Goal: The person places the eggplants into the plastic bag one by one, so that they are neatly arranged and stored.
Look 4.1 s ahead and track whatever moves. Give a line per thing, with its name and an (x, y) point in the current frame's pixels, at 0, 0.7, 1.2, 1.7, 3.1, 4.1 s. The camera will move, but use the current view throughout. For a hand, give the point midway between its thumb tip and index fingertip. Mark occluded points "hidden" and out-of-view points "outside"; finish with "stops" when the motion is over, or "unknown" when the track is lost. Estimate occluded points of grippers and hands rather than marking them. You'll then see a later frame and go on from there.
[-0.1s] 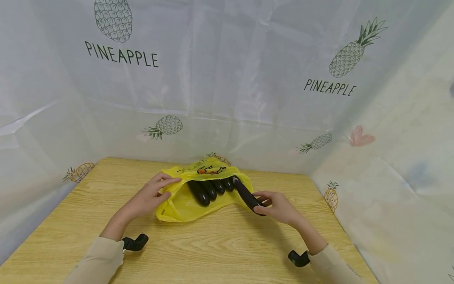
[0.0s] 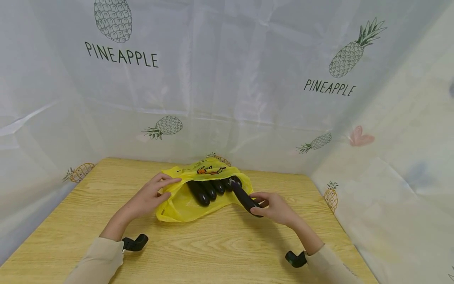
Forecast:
dark purple eggplant: (245, 198) (218, 201) (206, 198) (197, 196) (188, 199) (187, 195)
right hand: (252, 205) (224, 208) (210, 204) (199, 203) (189, 209) (185, 203)

